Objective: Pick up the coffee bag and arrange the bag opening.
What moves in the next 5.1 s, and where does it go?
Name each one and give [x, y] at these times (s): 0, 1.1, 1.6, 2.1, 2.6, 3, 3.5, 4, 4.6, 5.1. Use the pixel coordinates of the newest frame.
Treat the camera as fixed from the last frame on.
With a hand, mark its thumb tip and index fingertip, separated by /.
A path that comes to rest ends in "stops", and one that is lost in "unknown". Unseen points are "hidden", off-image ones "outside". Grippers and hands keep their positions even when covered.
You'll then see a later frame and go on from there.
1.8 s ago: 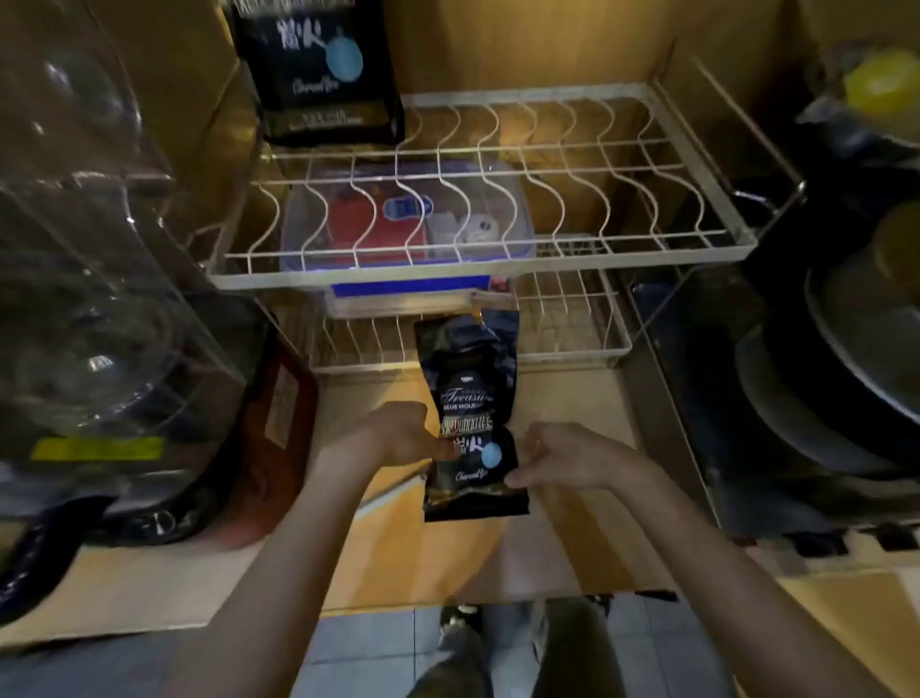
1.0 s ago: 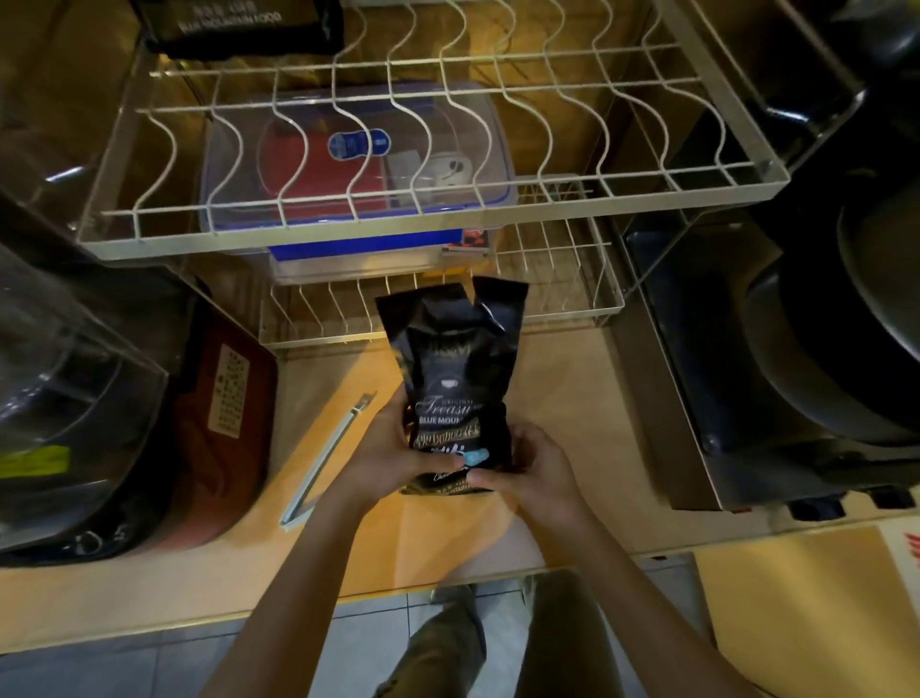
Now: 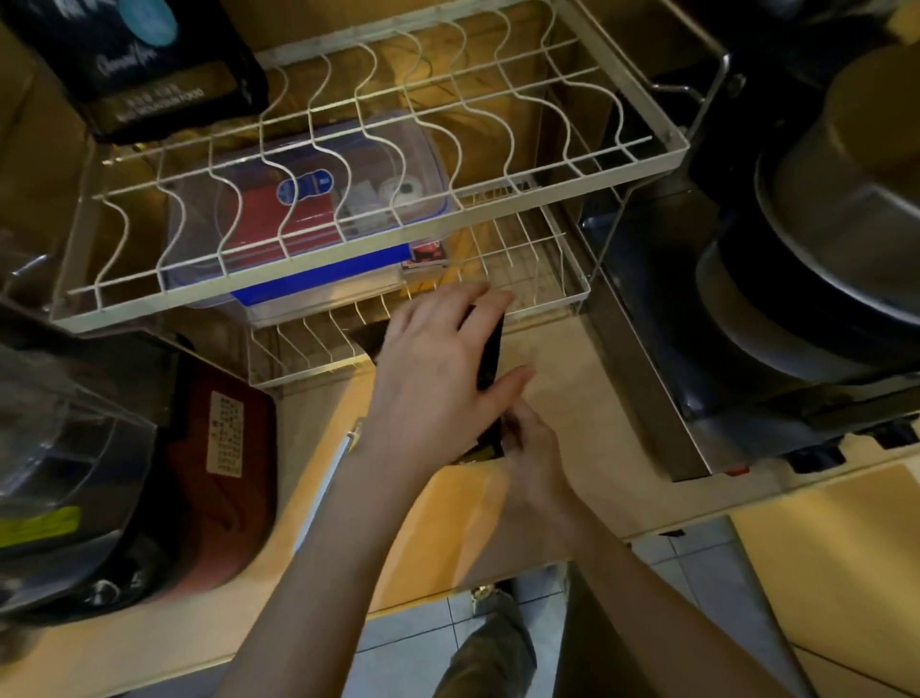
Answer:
opened black coffee bag: [482, 386] [464, 444] [452, 426] [460, 429] [461, 429] [465, 432] [471, 433] [482, 427] [441, 425] [463, 436]
left hand: [530, 365]/[506, 292] [474, 407]/[470, 395] [444, 360]/[439, 340] [462, 359]/[448, 350] [476, 373]/[462, 359] [471, 380]/[462, 368] [489, 378]/[480, 375] [507, 360]/[495, 362] [328, 418]/[328, 383] [479, 489]/[439, 422]
right hand: [506, 407]/[483, 412] [500, 416]/[498, 415] [504, 449]/[499, 426] [506, 466]/[509, 467] [489, 460]/[487, 439] [481, 460]/[478, 465] [493, 486]/[492, 471] [511, 474]/[507, 466] [458, 446]/[453, 383] [488, 443]/[481, 409]

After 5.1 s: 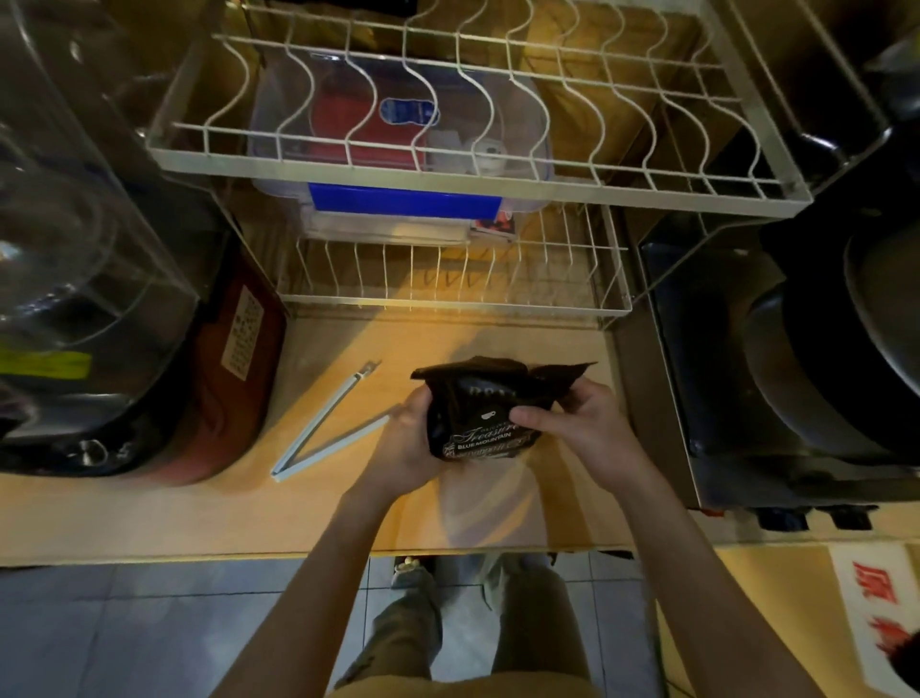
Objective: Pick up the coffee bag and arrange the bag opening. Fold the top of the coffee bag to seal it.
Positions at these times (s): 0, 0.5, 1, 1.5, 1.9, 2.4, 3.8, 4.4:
opened black coffee bag: [486, 407] [515, 404] [543, 384] [512, 404] [503, 403] [511, 409] [535, 382] [541, 379]
left hand: [483, 462]/[455, 389] [485, 453]/[449, 380] [496, 443]/[463, 394] [487, 453]/[451, 392] [499, 448]/[467, 378] [463, 414]/[462, 393] [489, 437]/[477, 402] [471, 426]/[475, 420]
right hand: [515, 420]/[521, 386] [494, 335]/[474, 329] [483, 387]/[482, 382] [496, 363]/[485, 374] [487, 360]/[480, 364] [483, 359]/[483, 361] [518, 341]/[503, 331] [514, 434]/[517, 430]

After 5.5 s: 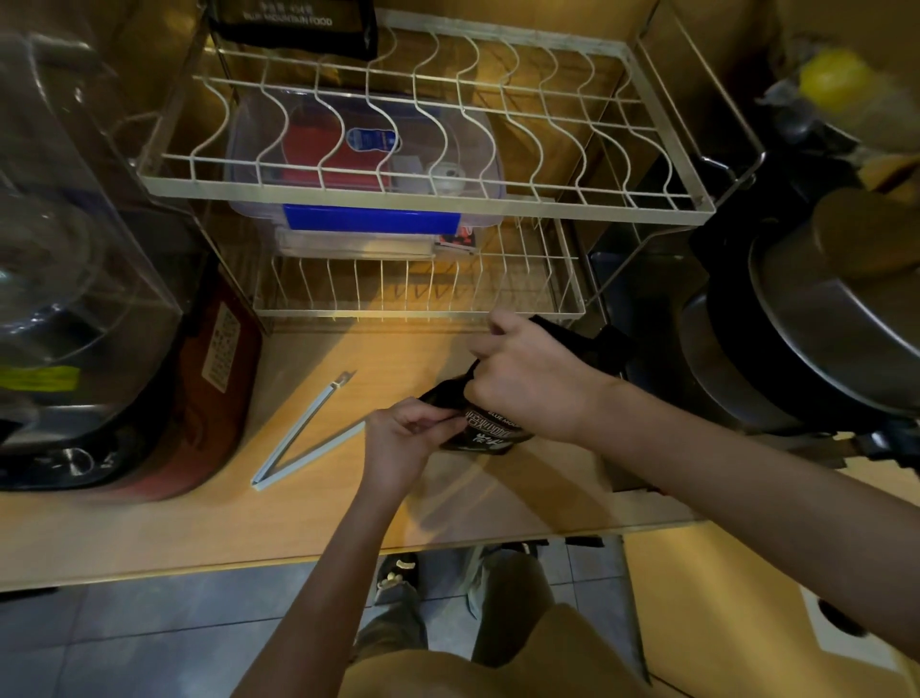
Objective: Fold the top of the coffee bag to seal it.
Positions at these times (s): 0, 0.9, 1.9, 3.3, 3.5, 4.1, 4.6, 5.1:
opened black coffee bag: [503, 400] [498, 413] [498, 402] [470, 394] [472, 394] [476, 398] [470, 390] [469, 412]
left hand: [459, 427]/[455, 407] [470, 431]/[455, 391] [451, 414]/[450, 391] [445, 381]/[418, 358] [472, 399]/[458, 355] [451, 359]/[466, 368] [428, 338]/[426, 291] [450, 382]/[455, 365]
right hand: [501, 400]/[510, 416] [480, 353]/[481, 355] [506, 361]/[494, 340] [510, 396]/[516, 376] [486, 405]/[497, 370] [501, 379]/[495, 376] [515, 351]/[540, 306] [501, 394]/[499, 360]

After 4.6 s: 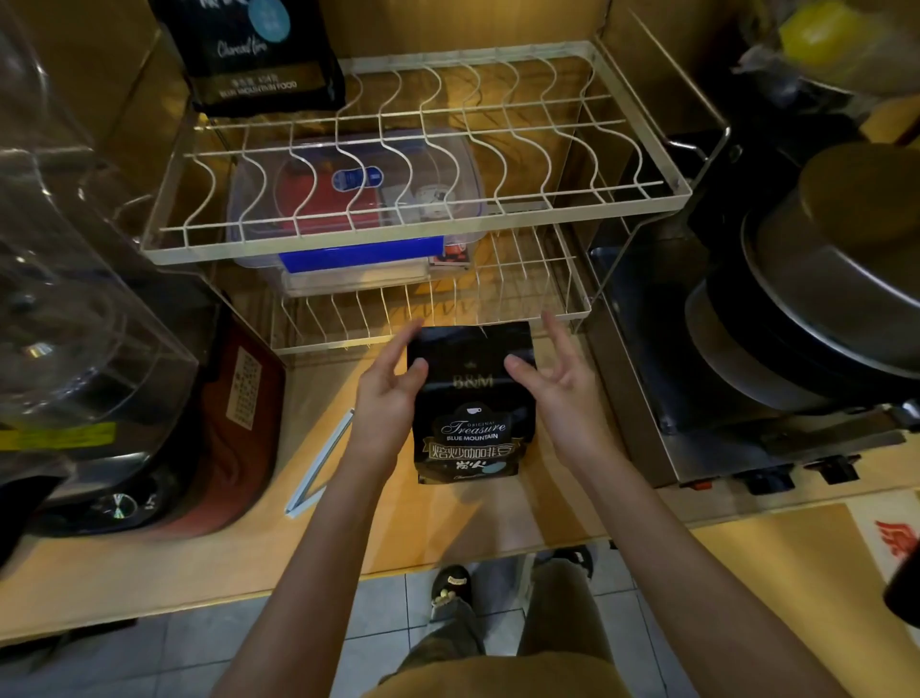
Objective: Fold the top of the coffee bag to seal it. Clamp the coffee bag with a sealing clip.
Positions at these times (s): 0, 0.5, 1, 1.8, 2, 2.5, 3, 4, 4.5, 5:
opened black coffee bag: [471, 403] [473, 425] [472, 428] [466, 424] [467, 424] [467, 429] [467, 430] [469, 433] [475, 439] [485, 439]
light blue sealing clip: hidden hidden hidden [339, 455] [348, 437] [421, 392] [452, 384] [473, 386] [486, 392] [494, 390]
left hand: [423, 358]/[418, 313] [449, 398]/[455, 380] [443, 385]/[451, 379] [339, 504]/[324, 493] [323, 478]/[323, 466] [397, 405]/[400, 384] [419, 394]/[425, 362] [436, 392]/[444, 369] [495, 399]/[499, 360] [503, 388]/[504, 361]
right hand: [511, 360]/[533, 312] [503, 404]/[497, 371] [505, 394]/[500, 369] [500, 382]/[496, 374] [501, 381]/[496, 375] [498, 385]/[493, 378] [499, 382]/[484, 374] [514, 406]/[511, 352] [515, 409]/[511, 375] [533, 395]/[521, 365]

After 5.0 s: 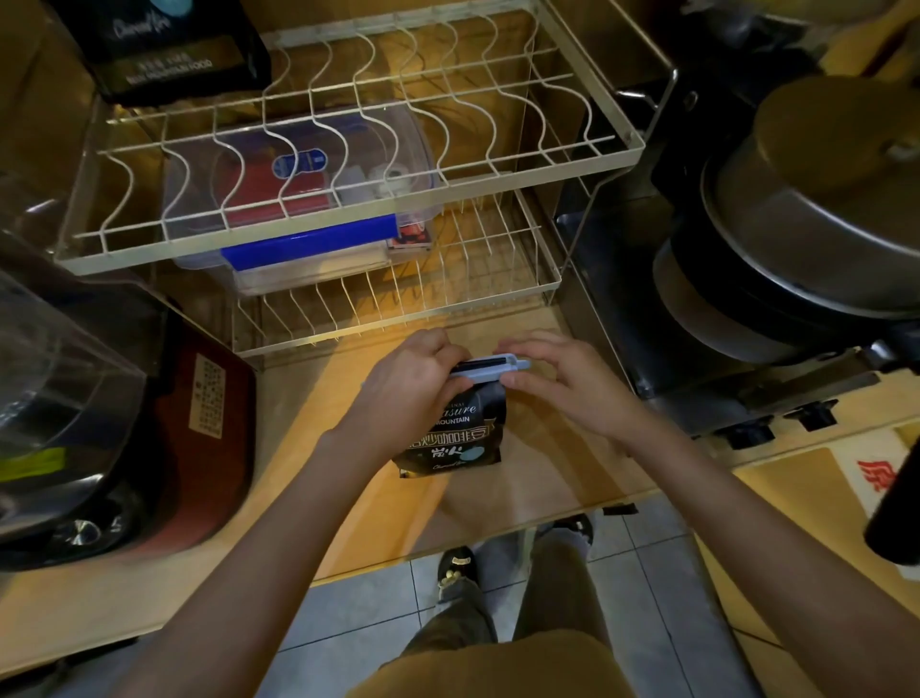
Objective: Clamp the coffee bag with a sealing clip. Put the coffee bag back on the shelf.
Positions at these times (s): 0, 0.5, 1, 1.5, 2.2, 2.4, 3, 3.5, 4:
opened black coffee bag: [459, 423] [461, 425] [459, 424] [444, 414] [392, 210] outside outside outside outside
light blue sealing clip: [460, 373] [455, 378] [455, 379] [443, 370] [374, 23] outside outside outside outside
left hand: [472, 369]/[472, 341] [466, 380]/[464, 360] [475, 394]/[464, 324] [437, 483]/[412, 431] [343, 344]/[319, 264] [253, 140]/[241, 43] outside [314, 71]/outside outside
right hand: [504, 373]/[490, 344] [505, 373]/[505, 368] [471, 468]/[474, 402] [487, 466]/[480, 403] [479, 301]/[453, 204] [446, 95]/outside outside outside outside

